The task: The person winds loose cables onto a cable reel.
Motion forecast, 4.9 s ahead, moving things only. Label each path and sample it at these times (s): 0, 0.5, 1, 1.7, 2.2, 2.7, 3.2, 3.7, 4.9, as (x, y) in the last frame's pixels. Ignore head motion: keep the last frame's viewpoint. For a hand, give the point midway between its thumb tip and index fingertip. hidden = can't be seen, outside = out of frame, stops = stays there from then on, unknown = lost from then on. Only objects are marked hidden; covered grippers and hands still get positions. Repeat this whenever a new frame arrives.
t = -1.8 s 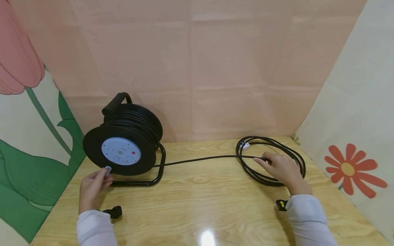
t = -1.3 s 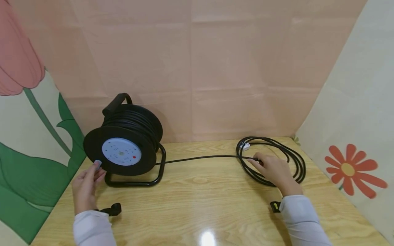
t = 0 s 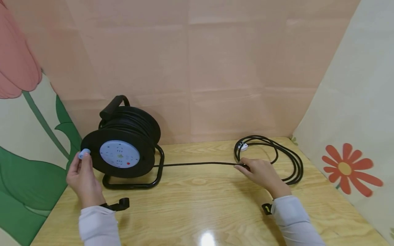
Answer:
black power cable with white plug: (244, 163) (241, 164) (240, 158) (240, 152) (241, 151) (241, 149) (241, 150) (240, 153) (238, 157)
left hand: (95, 151) (93, 146) (98, 139) (105, 136) (116, 135) (125, 136) (136, 139) (149, 145) (161, 161)
right hand: (248, 168) (245, 169) (239, 169) (237, 163) (232, 163) (225, 158) (223, 159) (220, 159) (206, 164)

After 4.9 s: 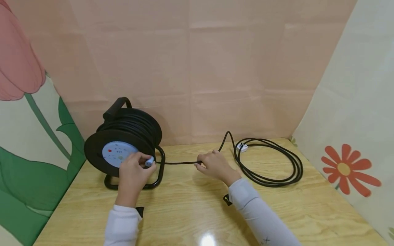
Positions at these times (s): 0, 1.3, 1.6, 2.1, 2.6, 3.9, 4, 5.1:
black power cable with white plug: (238, 158) (238, 158) (238, 158) (239, 161) (239, 162) (241, 168) (242, 169) (243, 165)
left hand: (163, 161) (158, 172) (156, 175) (151, 178) (144, 180) (136, 180) stops
right hand: (207, 164) (193, 167) (189, 168) (184, 173) (177, 172) (177, 178) (182, 179) (250, 172)

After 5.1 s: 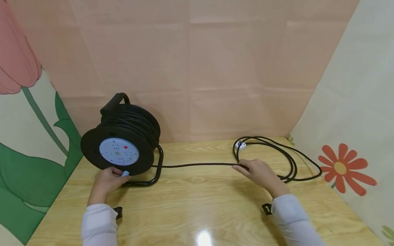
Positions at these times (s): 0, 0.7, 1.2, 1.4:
black power cable with white plug: (241, 163) (252, 159) (254, 151) (253, 147)
right hand: (248, 170) (281, 165) (295, 160) (293, 158)

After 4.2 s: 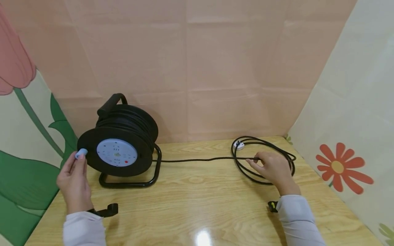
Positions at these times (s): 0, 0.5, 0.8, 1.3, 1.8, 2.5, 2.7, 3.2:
black power cable with white plug: (246, 159) (243, 160) (238, 161) (235, 159) (235, 157) (237, 160) (236, 159) hidden
left hand: (90, 152) (91, 144) (94, 140) (101, 136) (109, 134) (117, 133) (121, 134) unknown
right hand: (261, 163) (254, 162) (247, 163) (241, 163) (235, 165) (249, 165) (246, 163) unknown

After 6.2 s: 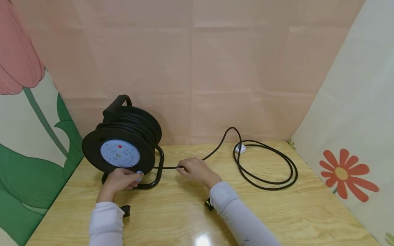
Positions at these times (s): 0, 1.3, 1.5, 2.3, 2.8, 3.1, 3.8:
black power cable with white plug: (239, 157) (237, 158) (238, 158) (238, 156) (231, 153) (232, 150) hidden
left hand: (150, 177) (133, 180) (128, 179) stops
right hand: (187, 170) (172, 169) (169, 168) (201, 158) (222, 145) (236, 144) unknown

